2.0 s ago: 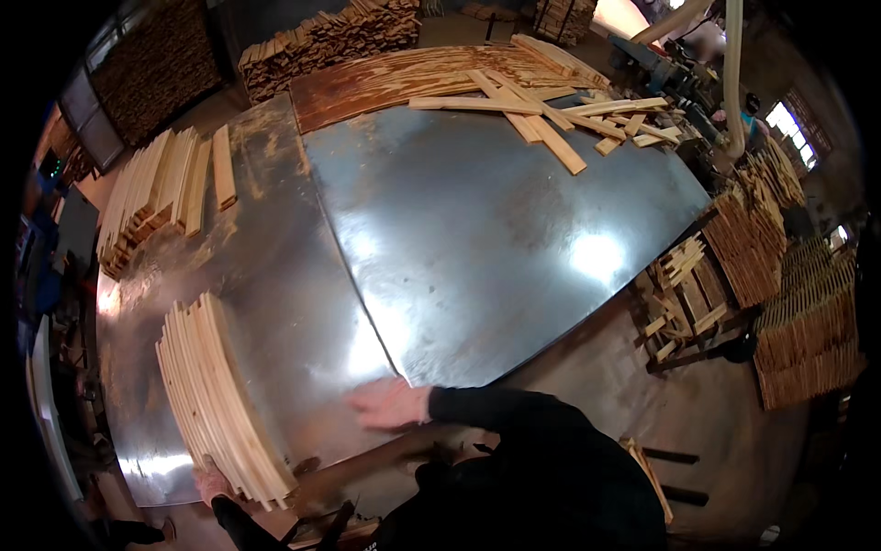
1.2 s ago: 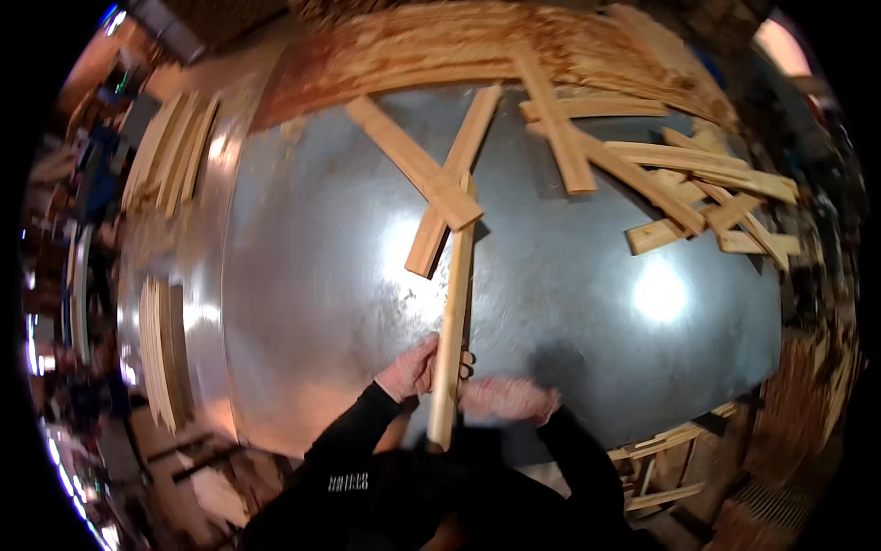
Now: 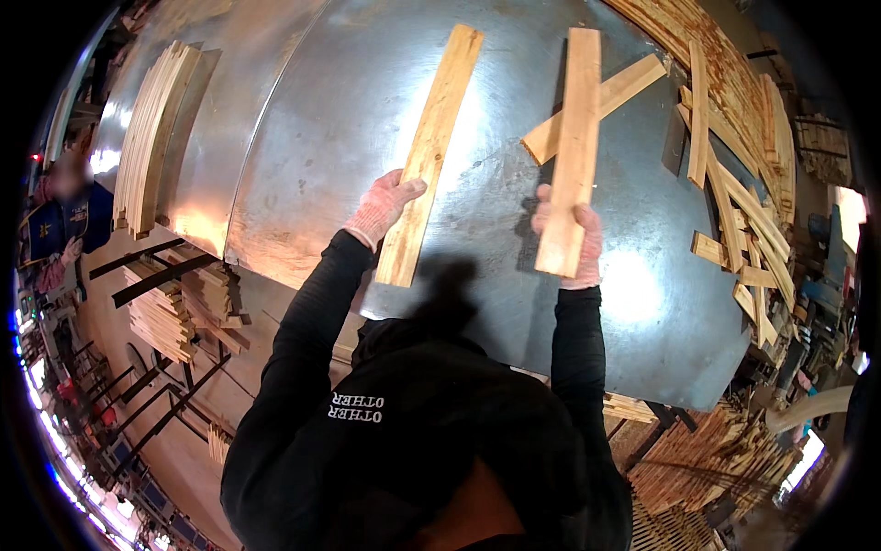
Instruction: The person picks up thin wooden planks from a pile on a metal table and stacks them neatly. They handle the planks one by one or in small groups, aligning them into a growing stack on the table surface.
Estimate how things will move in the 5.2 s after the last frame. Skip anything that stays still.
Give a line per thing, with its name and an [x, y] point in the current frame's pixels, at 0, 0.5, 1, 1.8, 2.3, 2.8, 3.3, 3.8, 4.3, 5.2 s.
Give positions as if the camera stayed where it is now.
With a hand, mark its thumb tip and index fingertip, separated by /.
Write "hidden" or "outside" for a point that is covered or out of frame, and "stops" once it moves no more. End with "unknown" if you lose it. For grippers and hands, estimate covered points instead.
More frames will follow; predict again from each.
knotty wooden plank: [429, 154] [406, 134] stops
smooth wooden plank: [574, 152] [463, 122] [455, 116] [446, 95] stops
pale wooden plank: [603, 101] [603, 101] [586, 114] [535, 55] outside outside outside hidden hidden hidden
pale wooden plank: [698, 113] [698, 113] [698, 113] [698, 113] [699, 100] [667, 68] [690, 169] [526, 92] [423, 126] [311, 150]
tan wooden plank: [711, 184] [711, 184] [711, 184] [711, 184] [711, 184] [711, 184] [711, 184] [553, 186] [562, 138] [440, 124]
yellowish wooden plank: hidden hidden hidden hidden hidden hidden [686, 112] [531, 115] stops
left hand: [421, 184]/[416, 181] [455, 224]/[474, 222] [423, 230]/[421, 231] [481, 189]/[484, 184] [306, 51]/[294, 53] [582, 67]/[588, 41] [656, 107]/[654, 88] [502, 147]/[497, 153] [400, 225]/[371, 203] [293, 252]/[316, 244]
right hand: [580, 210]/[548, 186] [473, 174]/[499, 149] [562, 161]/[555, 133] [553, 180]/[564, 142] [687, 156]/[708, 149] [674, 144]/[685, 131] [637, 238]/[667, 238] [552, 301]/[586, 262] [578, 253]/[605, 217] [474, 194]/[438, 187]

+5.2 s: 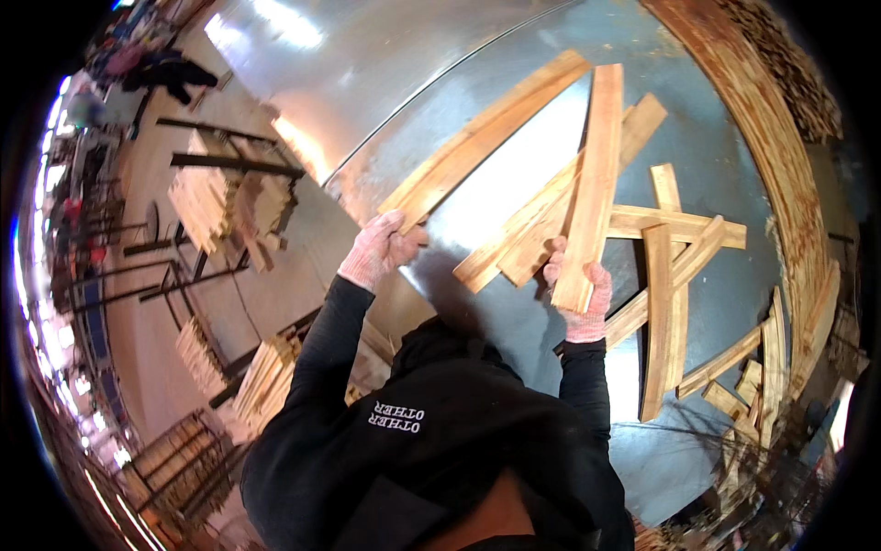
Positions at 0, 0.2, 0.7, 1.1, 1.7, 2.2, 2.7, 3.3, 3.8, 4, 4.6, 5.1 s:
knotty wooden plank: [516, 227] [516, 227] [516, 227] [516, 227] [516, 227] [516, 227] [516, 227] [516, 227] [516, 227] [563, 197] [475, 149] [484, 165]
smooth wooden plank: [562, 214] [562, 214] [562, 214] [562, 214] [562, 214] [562, 214] [562, 214] [538, 149] [478, 143] [482, 131] [467, 120] [468, 143]
pale wooden plank: [482, 138] [481, 64] outside hidden hidden hidden hidden hidden hidden hidden hidden hidden
tan wooden plank: [592, 186] [600, 182] [604, 136] [559, 128] outside outside outside hidden hidden hidden hidden hidden
reddish wooden plank: [657, 317] [657, 317] [657, 317] [657, 317] [657, 317] [650, 309] [636, 261] [650, 256] [499, 154] [493, 143] [479, 141] [484, 162]
yellowish wooden plank: [647, 225] [647, 225] [647, 225] [647, 225] [647, 225] [684, 219] [616, 180] [552, 191] [488, 149] [487, 136] [476, 132] [480, 155]
dark-streaked wooden plank: [674, 275] [674, 275] [674, 275] [674, 275] [674, 275] [674, 275] [674, 275] [674, 275] [674, 275] [674, 275] [652, 266] [608, 248]
pale wooden plank: [677, 269] [677, 269] [677, 269] [677, 269] [677, 269] [677, 269] [677, 269] [677, 269] [677, 269] [677, 269] [677, 269] [659, 263]
left hand: [396, 213]/[418, 217] [419, 147]/[435, 160] [556, 94]/[558, 101] [511, 203]/[515, 211] [497, 1]/[494, 8] [595, 222]/[619, 190] [530, 247]/[532, 190] [499, 241]/[526, 252] [460, 240]/[463, 208] [432, 232]/[431, 199] [412, 239]/[396, 192] [542, 304]/[536, 291]
right hand: [592, 268]/[562, 240] [603, 266]/[568, 236] [577, 220]/[589, 197] [602, 262]/[624, 249] [612, 281]/[653, 279] [628, 364]/[668, 353] [566, 306]/[619, 290] [618, 283]/[624, 252] [500, 201]/[544, 198] [497, 219]/[549, 215] [619, 301]/[624, 293] [650, 315]/[685, 306]

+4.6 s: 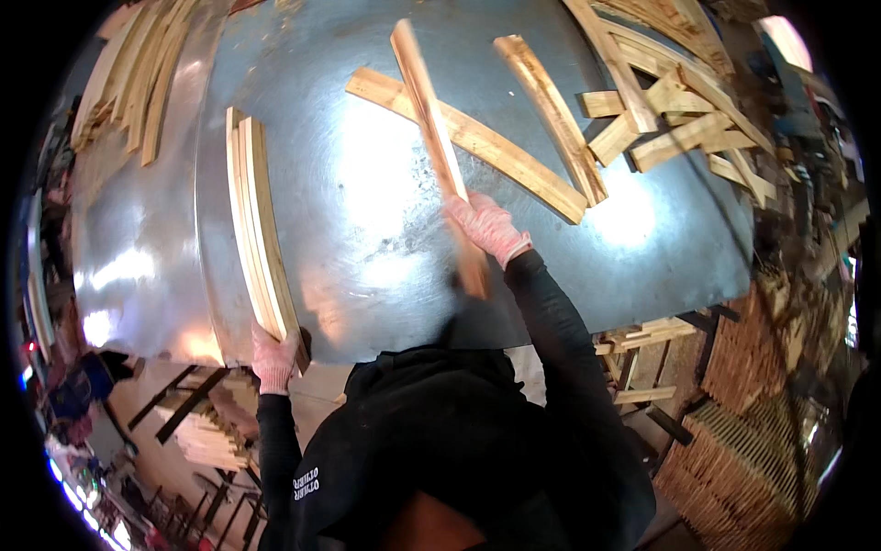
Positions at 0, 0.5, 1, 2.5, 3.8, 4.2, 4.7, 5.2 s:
dark-streaked wooden plank: [438, 152] [379, 192] [334, 192] [397, 191] [397, 137] [383, 50] outside outside
pale wooden plank: [482, 141] [465, 132] [401, 197] [281, 237] stops
left hand: [294, 333]/[256, 319] [393, 280]/[387, 273] [363, 323]/[360, 306] [378, 144]/[365, 143] [386, 95]/[384, 95] [342, 112]/[349, 120] [397, 122]/[385, 112] [452, 9]/outside
right hand: [448, 204]/[454, 191] [502, 175]/[520, 133] [410, 234]/[410, 225] [439, 297]/[444, 244] [454, 261]/[449, 241] [418, 130]/[414, 121] [459, 60]/[495, 23] [528, 79]/[552, 47]

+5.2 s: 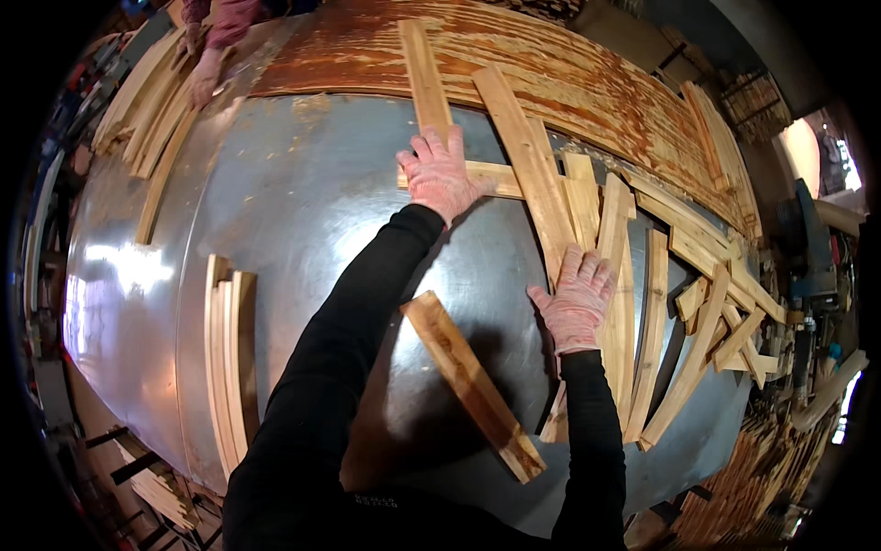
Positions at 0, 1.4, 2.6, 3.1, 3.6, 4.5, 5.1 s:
bark-edged wooden plank: [472, 386] [472, 386] [472, 386] [472, 386] [463, 360] [329, 406] [210, 378]
tan wooden plank: [526, 158] [526, 158] [526, 158] [526, 158] [526, 158] [474, 232] [344, 399]
yellowish wooden plank: [496, 179] [426, 404] [302, 374] [287, 381] stops
pale wooden plank: hidden [499, 236] [313, 388] [270, 379] [155, 357] [180, 390] [180, 390]
left hand: [479, 180]/[444, 128] [360, 461]/[429, 468] [306, 516]/[274, 502] [221, 478]/[182, 462] [174, 423]/[163, 420] [330, 466]/[352, 455] [238, 479]/[231, 460]
right hand: [545, 291]/[583, 253] [539, 376]/[570, 338] [294, 453]/[326, 416] [342, 475]/[320, 434] [485, 438]/[519, 411] [475, 372]/[520, 332] [355, 467]/[339, 452]

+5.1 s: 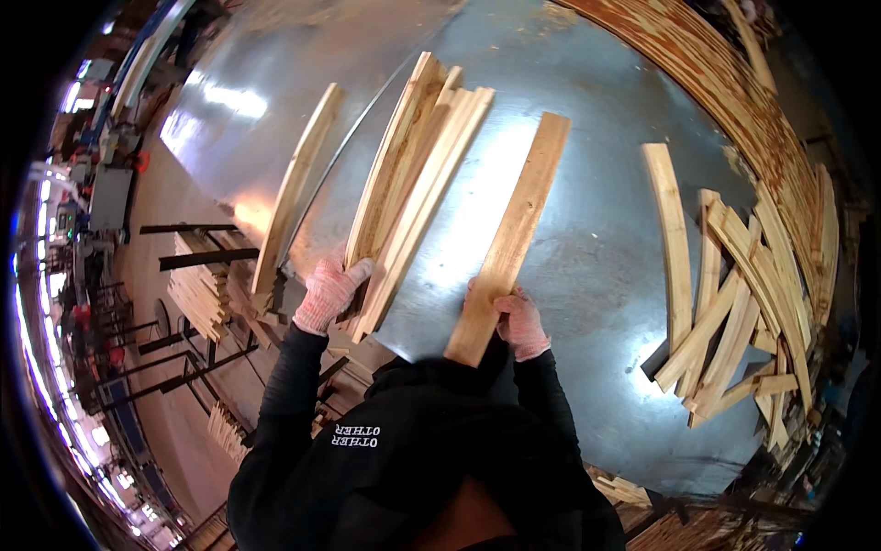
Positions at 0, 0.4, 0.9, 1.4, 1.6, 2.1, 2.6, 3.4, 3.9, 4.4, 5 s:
bark-edged wooden plank: [388, 165] [430, 191] [668, 480] [598, 500] hidden hidden hidden hidden hidden hidden hidden
tan wooden plank: [509, 237] [438, 217] hidden hidden hidden hidden hidden hidden hidden hidden hidden
tan wooden plank: hidden hidden hidden hidden hidden [703, 358] [657, 236] [495, 215] [482, 209] [463, 222] [463, 222]
pale wooden plank: hidden hidden hidden hidden hidden [698, 178] [698, 178] [625, 214] hidden hidden hidden
knotty wooden plank: hidden hidden hidden hidden hidden [659, 255] [659, 255] [659, 255] [658, 241] [646, 277] [509, 236]
left hand: [371, 265]/[368, 247] [415, 281]/[425, 266] [592, 378]/[602, 349] [599, 342]/[611, 315] [606, 363]/[610, 345] [609, 359]/[609, 344] [626, 293]/[633, 292] [444, 318]/[437, 294] [422, 320]/[408, 288] [621, 357]/[627, 342] [488, 298]/[473, 269]
right hand: [496, 297]/[484, 280] [435, 293]/[434, 274] [609, 489]/[608, 484] [585, 484]/[580, 485] [601, 496]/[600, 497] [734, 308]/[771, 285] [669, 291]/[675, 275] [629, 278]/[630, 266] [637, 271]/[671, 263] [686, 307]/[716, 304] [657, 351]/[681, 339]

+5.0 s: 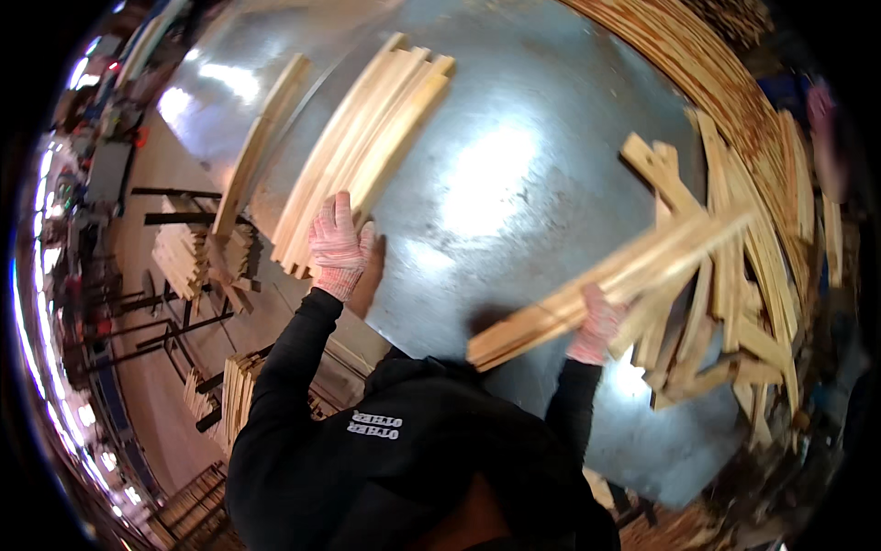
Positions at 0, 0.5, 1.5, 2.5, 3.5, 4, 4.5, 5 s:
pale wooden plank: [257, 142] [257, 142] [257, 142] [257, 142] [258, 108] [221, 120] [217, 132] [217, 132]
knotty wooden plank: [385, 158] [366, 175] [366, 175] hidden hidden hidden hidden hidden
yellowish wooden plank: [619, 275] [471, 218] [394, 178] hidden hidden hidden hidden hidden
reddish wooden plank: [599, 289] [523, 250] [327, 130] [215, 274] [264, 105] [229, 113] [227, 127] [227, 127]
knotty wooden plank: hidden [568, 186] [443, 198] [390, 175] [390, 175] [390, 175] [307, 143] [319, 102]
left hand: [374, 226]/[351, 195] [445, 283]/[441, 273] [310, 261]/[292, 219] [290, 337]/[276, 312] [263, 173]/[246, 152] [236, 171]/[218, 151] [263, 144]/[263, 150] [377, 48]/[400, 49]
right hand: [588, 281]/[623, 270] [544, 228]/[524, 219] [409, 227]/[433, 215] [461, 86]/[435, 65] [242, 228]/[254, 223] [463, 157]/[494, 151] [311, 151]/[341, 129] [411, 32]/[425, 44]

